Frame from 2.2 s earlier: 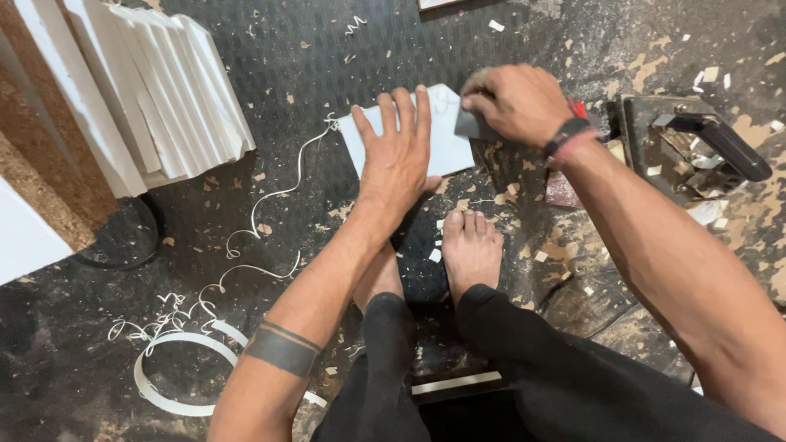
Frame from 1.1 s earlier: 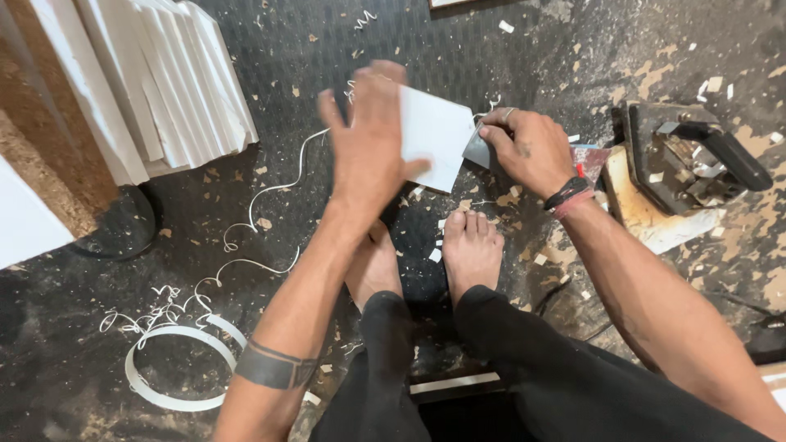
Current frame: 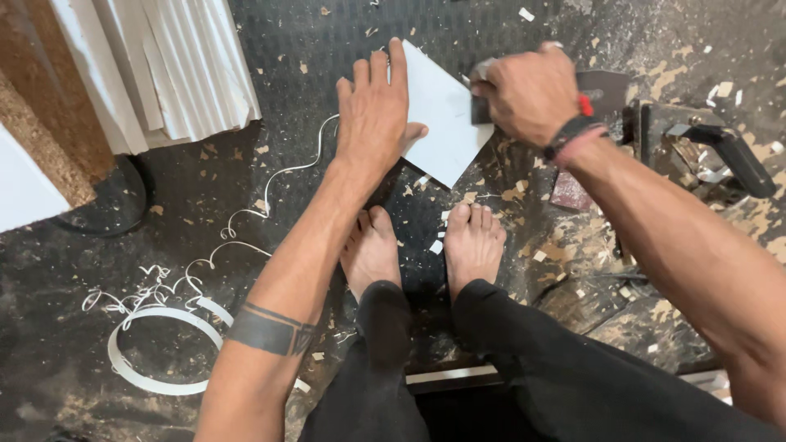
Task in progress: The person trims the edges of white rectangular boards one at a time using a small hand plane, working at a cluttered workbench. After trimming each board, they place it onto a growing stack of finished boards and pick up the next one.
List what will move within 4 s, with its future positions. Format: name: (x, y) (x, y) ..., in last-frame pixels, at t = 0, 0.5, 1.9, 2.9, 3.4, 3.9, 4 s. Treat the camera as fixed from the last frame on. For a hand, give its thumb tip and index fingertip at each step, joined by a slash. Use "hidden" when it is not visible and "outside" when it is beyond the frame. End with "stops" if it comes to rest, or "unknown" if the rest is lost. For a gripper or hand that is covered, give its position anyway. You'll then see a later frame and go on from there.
white board with clipped corner: (430, 115) (432, 116) (585, 159) (631, 174) (638, 181) (629, 190) (628, 191)
old clothes iron with black handle: (700, 157) (700, 157) (713, 173) (744, 189) (764, 192) (754, 191) (753, 189)
left hand: (422, 133)/(390, 40) (418, 134)/(371, 35) (557, 217)/(604, 104) (579, 238)/(697, 176) (589, 249)/(708, 190) (585, 257)/(699, 200) (583, 259)/(698, 202)

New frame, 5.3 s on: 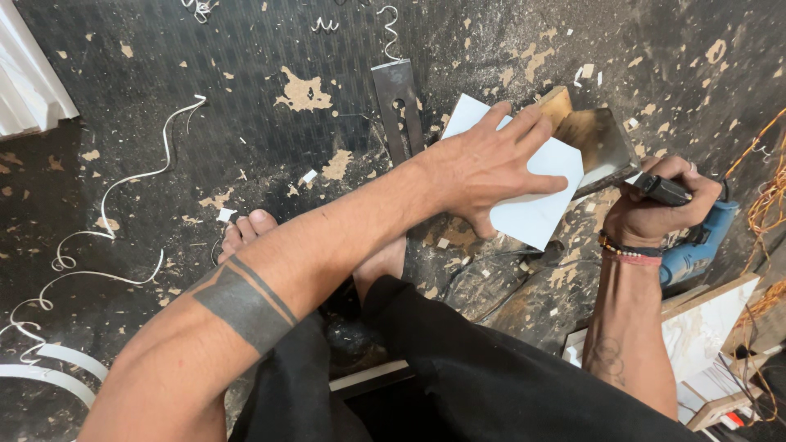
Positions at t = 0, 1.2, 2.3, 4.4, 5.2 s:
white board with clipped corner: (510, 172) (333, 133) (373, 180) outside outside
white board with clipped corner: hidden hidden outside outside (316, 101)
flat metal plane blade: (398, 108) (398, 108) (398, 108) (399, 107) (409, 159)
old clothes iron with black handle: (617, 160) (556, 134) (559, 139) stops
left hand: (478, 241)/(569, 181) (354, 205)/(378, 103) (381, 251)/(422, 163) unknown
right hand: (708, 175)/(669, 195) (588, 103)/(586, 118) (462, 98)/(413, 104) (382, 122)/(416, 63) (409, 114)/(407, 111)

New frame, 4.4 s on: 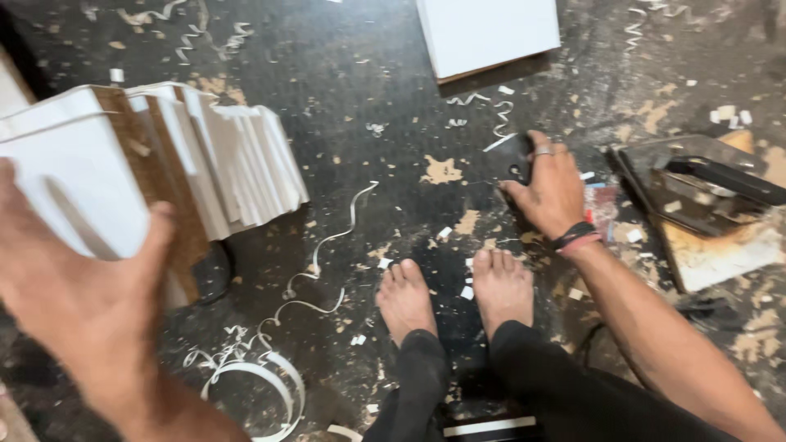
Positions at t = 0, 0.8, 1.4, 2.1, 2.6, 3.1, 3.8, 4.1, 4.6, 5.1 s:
white board with clipped corner: (71, 184) (447, 175) (445, 176) (436, 166) (446, 194) (445, 195) (434, 168) (437, 167) (440, 167) (447, 187)
flat metal plane blade: (518, 172) (533, 215) (514, 232) (537, 182) (543, 208) (558, 163) (550, 197) (552, 189) (544, 138) (523, 134)
left hand: (157, 216)/(12, 187) (464, 224)/(434, 147) (467, 223)/(434, 145) (459, 214)/(431, 136) (454, 237)/(461, 158) (457, 239)/(461, 160) (446, 193)/(400, 127) (445, 196)/(403, 130) (442, 197)/(409, 125) (443, 210)/(430, 135)
right hand: (505, 186)/(533, 134) (530, 176)/(528, 174) (516, 187)/(515, 186) (494, 150)/(497, 151) (507, 177)/(506, 174) (497, 143)/(498, 142) (508, 168)/(511, 162) (505, 154)/(510, 148) (472, 129)/(477, 129) (459, 110)/(460, 112)

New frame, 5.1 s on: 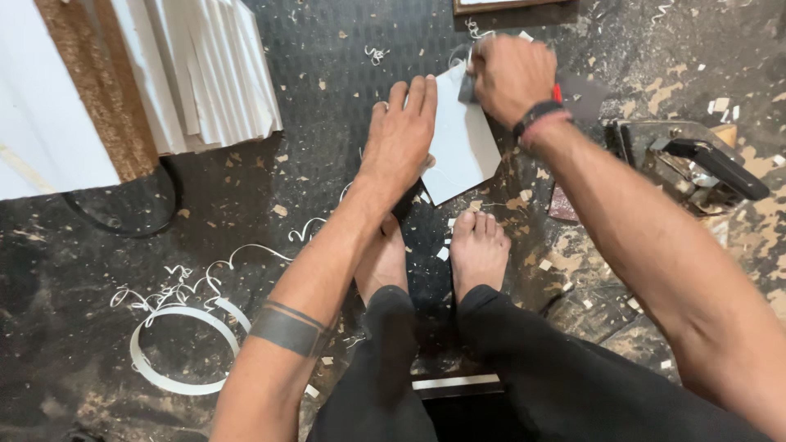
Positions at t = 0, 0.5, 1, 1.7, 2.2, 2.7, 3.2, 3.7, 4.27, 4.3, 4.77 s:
white board with clipped corner: (450, 135) (447, 132) (451, 115) outside stops
white board with gold vein: (44, 117) (44, 117) (44, 117) (44, 117) (44, 117) (397, 79) (449, 119) stops
flat metal plane blade: (528, 93) (512, 141) (521, 139) (501, 140) (503, 135) (497, 136) (519, 178) (502, 189) (551, 162) (551, 159) (551, 99)
left hand: (426, 165)/(426, 77) (440, 155)/(481, 122) (396, 149)/(460, 111) (473, 43)/outside (136, 45)/outside (425, 149)/(408, 57) (457, 175)/(460, 102) (463, 175)/(438, 75) (459, 174)/(446, 76) (459, 173)/(446, 76) (449, 171)/(449, 79)
right hand: (465, 53)/(464, 56) (524, 88)/(529, 74) (537, 86)/(540, 72) (511, 97)/(503, 94) (509, 97)/(508, 97) (504, 94)/(501, 93) (528, 133)/(528, 127) (516, 135)/(519, 134) (518, 117)/(517, 114) (516, 114)/(516, 112) (489, 61)/(488, 59)

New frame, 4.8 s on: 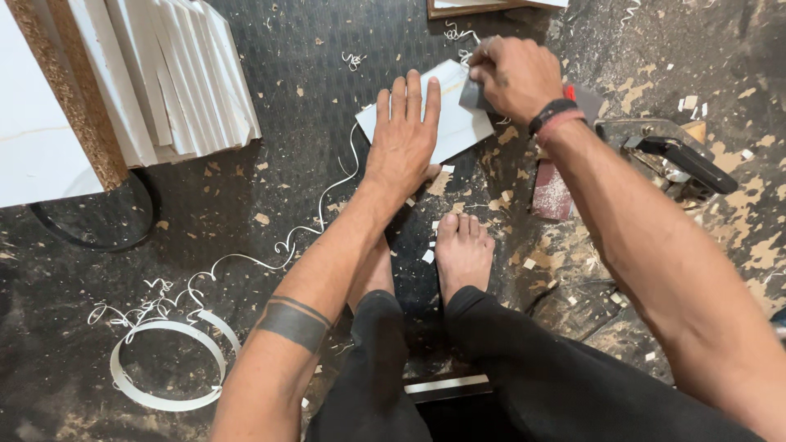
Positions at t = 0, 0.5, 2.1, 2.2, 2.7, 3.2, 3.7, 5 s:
white board with gold vein: (427, 118) (422, 140) (433, 145) (433, 141) (433, 138) outside outside outside
white marbled board: (39, 123) (39, 123) (39, 123) (39, 123) (39, 123) (39, 123) (39, 123) (429, 115)
flat metal plane blade: (528, 101) (531, 114) hidden (466, 84) (491, 142) (489, 142) (488, 146) (503, 173)
left hand: (432, 173)/(429, 83) (412, 165)/(443, 102) (427, 177)/(408, 94) (426, 175)/(411, 90) (413, 149)/(468, 112) (469, 67)/outside (394, 64)/outside (427, 167)/(407, 86)
right hand: (466, 65)/(466, 62) (467, 87)/(467, 83) unknown

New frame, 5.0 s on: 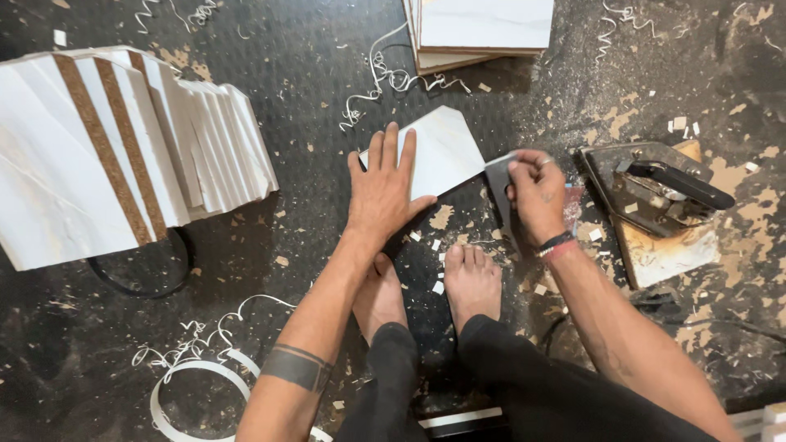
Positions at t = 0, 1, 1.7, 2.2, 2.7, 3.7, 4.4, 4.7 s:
white marbled board: (427, 157) (430, 157) (425, 162) (419, 173) (418, 173) (416, 170) (415, 160) (424, 166)
flat metal plane blade: (506, 203) (528, 191) (529, 126) (524, 146) (501, 191) (445, 108) (438, 94) (464, 116)
left hand: (433, 202)/(408, 131) (435, 207)/(415, 130) (424, 211)/(422, 133) (405, 206)/(431, 143) (413, 200)/(366, 129) (412, 195)/(367, 128) (412, 196)/(381, 147) (416, 194)/(387, 152)
right hand: (510, 159)/(512, 149) (488, 152)/(486, 149) (458, 110)/(454, 104) (458, 123)/(454, 125) (480, 158)/(478, 155) (372, 106)/(368, 100) (373, 110)/(371, 103) (383, 109)/(389, 107)

